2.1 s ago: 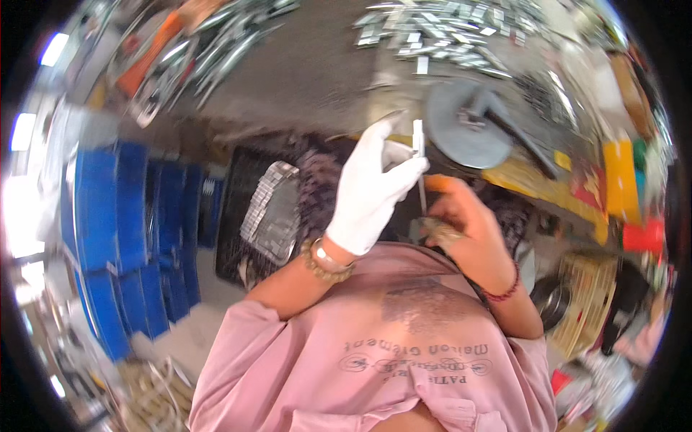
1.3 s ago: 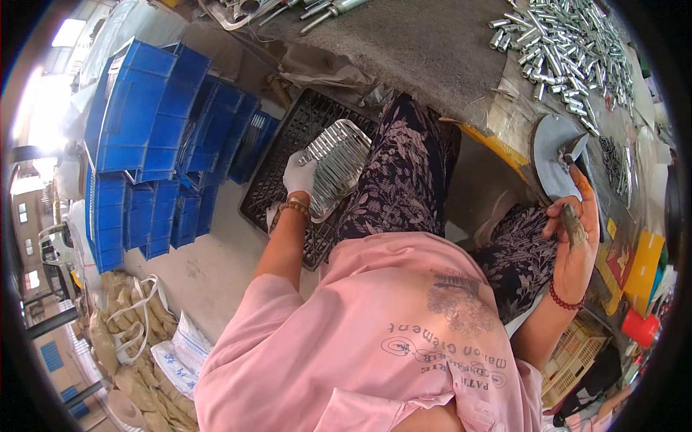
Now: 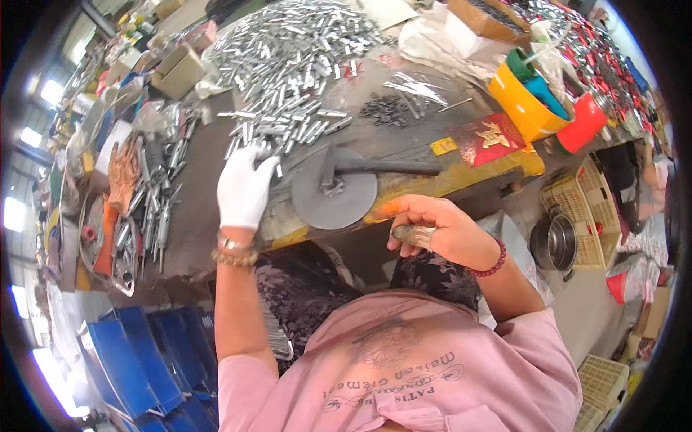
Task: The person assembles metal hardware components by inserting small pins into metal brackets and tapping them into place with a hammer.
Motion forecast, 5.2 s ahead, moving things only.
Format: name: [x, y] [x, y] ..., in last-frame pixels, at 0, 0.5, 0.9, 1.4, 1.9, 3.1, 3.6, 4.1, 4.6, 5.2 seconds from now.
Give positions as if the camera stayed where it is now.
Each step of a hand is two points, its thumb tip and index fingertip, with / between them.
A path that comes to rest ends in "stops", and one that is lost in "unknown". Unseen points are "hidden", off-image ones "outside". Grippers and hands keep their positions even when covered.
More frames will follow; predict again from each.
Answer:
silver metal sleeve: [263, 154] [320, 212] [323, 212] [321, 210] [318, 210] [316, 215] [318, 214] stops
thin steel rod: hidden hidden [454, 95] [365, 199] [350, 199] [353, 201] [355, 200] [355, 199] [343, 205] hidden
small dark pin: hidden hidden hidden hidden hidden hidden hidden [373, 135] [326, 205] [325, 209]
left hand: [274, 160]/[263, 155] [319, 227]/[315, 212] [319, 228]/[312, 205] [322, 218]/[317, 210] [318, 219]/[315, 207] stops
right hand: [403, 235]/[374, 214] [458, 109]/[445, 95] [468, 111]/[449, 86] [379, 205]/[371, 192] [372, 199]/[366, 195] [401, 141]/[395, 133] [395, 125]/[392, 121] [383, 142]/[378, 132] [345, 208]/[334, 199] [347, 203]/[334, 199]

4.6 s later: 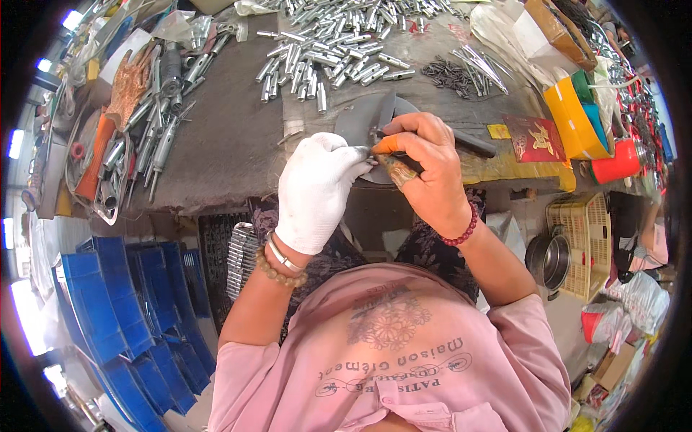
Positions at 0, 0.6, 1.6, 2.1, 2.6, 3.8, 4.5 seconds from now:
dark-handled hammer: [416, 119] [416, 119] [405, 148] [402, 146] [414, 129] stops
silver metal sleeve: [360, 159] [360, 159] [360, 157] [359, 159] [359, 162] [300, 182] [237, 267]
thin steel rod: [389, 159] hidden [393, 158] [392, 158] [397, 162] [325, 230] [259, 273]
left hand: [362, 171]/[362, 158] [356, 172]/[358, 156] [355, 168]/[358, 154] [358, 169]/[360, 156] [353, 171]/[358, 154] [307, 206]/[278, 173] [241, 266]/[229, 265]
right hand: [391, 163]/[384, 149] [398, 158]/[387, 149] [448, 182]/[420, 150] [440, 175]/[413, 143] [421, 193]/[422, 181] [400, 203]/[387, 166] [429, 155]/[418, 127]

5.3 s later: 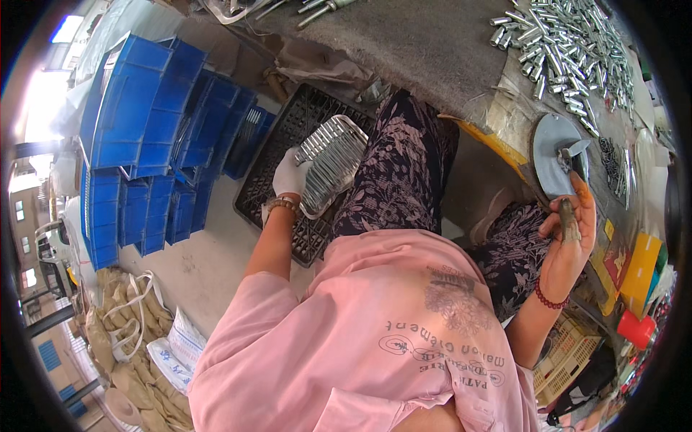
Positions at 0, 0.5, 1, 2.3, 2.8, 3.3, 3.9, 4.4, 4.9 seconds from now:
silver metal sleeve: hidden hidden [526, 75] [533, 154] [532, 156] [532, 158] stops
small dark pin: hidden hidden hidden hidden hidden hidden hidden [565, 165] [546, 165]
left hand: [310, 163]/[297, 150] [288, 100]/[285, 96] [531, 91]/[532, 65] [525, 155]/[531, 147] [521, 157]/[529, 148] [523, 160]/[532, 153] stops
right hand: [571, 205]/[573, 177] [550, 211]/[555, 182] [550, 235]/[562, 208] [567, 206]/[574, 200] [563, 207]/[571, 204] [558, 201]/[566, 191] [596, 166]/[598, 160] [569, 183]/[577, 170] [555, 185]/[558, 171]

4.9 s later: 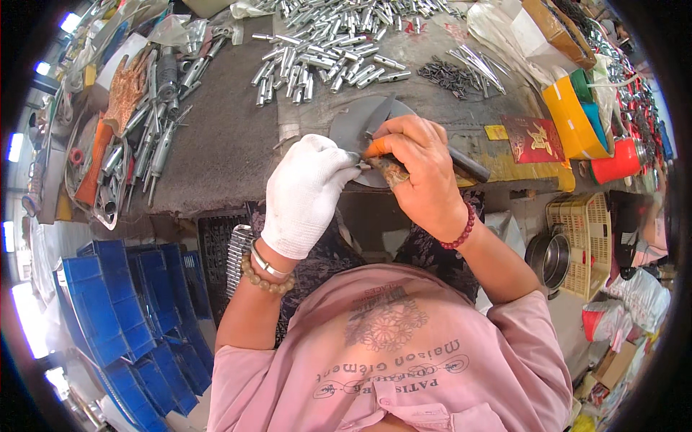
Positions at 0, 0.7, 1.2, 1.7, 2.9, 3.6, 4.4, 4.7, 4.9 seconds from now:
dark-handled hammer: [405, 132] [406, 135] [420, 141] [399, 157] [425, 121] stops
silver metal sleeve: [355, 164] [354, 165] [355, 163] [354, 166] [348, 174] [232, 281] hidden hidden hidden
thin steel rod: [379, 165] [389, 161] [395, 158] [387, 164] [367, 210] [254, 286] hidden hidden hidden
left hand: [349, 176]/[348, 164] [344, 174]/[345, 162] [351, 173]/[351, 163] [353, 174]/[351, 164] [345, 193]/[324, 162] [237, 282]/[223, 279] [201, 265]/[196, 264] [227, 149]/[216, 134] [264, 96]/[256, 78]
right hand: [391, 163]/[379, 153] [408, 155]/[396, 122] [449, 174]/[419, 134] [436, 185]/[400, 156] [389, 244]/[373, 221] [420, 164]/[409, 138] [417, 174]/[405, 149] [409, 187]/[394, 160] [415, 198]/[397, 172]

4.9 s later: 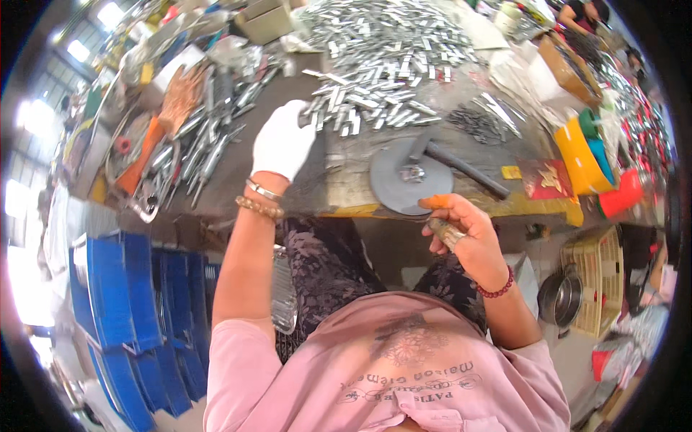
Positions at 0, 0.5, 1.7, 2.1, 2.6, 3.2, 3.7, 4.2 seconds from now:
silver metal sleeve: hidden [301, 136] [383, 192] [390, 191] [387, 190] stops
thin steel rod: hidden hidden [521, 128] [507, 135] [415, 194] [410, 193] stops
left hand: [310, 127]/[303, 109] [296, 143]/[293, 120] [382, 203]/[384, 188] [386, 201]/[387, 185] [383, 198]/[383, 187] stops
right hand: [437, 227]/[423, 204] [506, 157]/[507, 140] [515, 140]/[514, 118] [502, 141]/[510, 113] [438, 197]/[429, 188] [431, 200]/[425, 193] [434, 201]/[424, 192] [433, 198]/[421, 190]

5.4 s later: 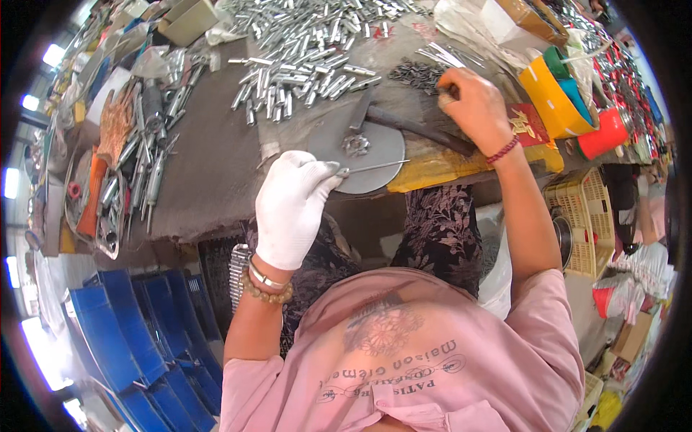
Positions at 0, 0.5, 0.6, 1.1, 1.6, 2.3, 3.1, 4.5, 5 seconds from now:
dark-handled hammer: [401, 123] [401, 123] [401, 123] [401, 123] [397, 121] [392, 140] [379, 127] stops
thin steel rod: [379, 165] [363, 168] [360, 169] [369, 167] [378, 165] [373, 166] [364, 196] hidden hidden
small dark pin: [440, 91] [330, 166] [340, 164] [342, 167] [344, 170] [343, 170] hidden hidden hidden
left hand: [330, 183]/[331, 170] [330, 183]/[328, 171] [331, 183]/[330, 171] [335, 182]/[332, 171] [333, 183]/[332, 170] [328, 184]/[327, 171] [331, 186]/[333, 157] [247, 298]/[238, 297] [213, 303]/[211, 301]
right hand: [440, 95]/[443, 85] [344, 167]/[308, 137] [355, 162]/[322, 120] [351, 170]/[307, 147] [424, 136]/[401, 106] [427, 170]/[394, 140] [392, 209]/[388, 194] [405, 156]/[391, 130] [398, 161]/[385, 135]

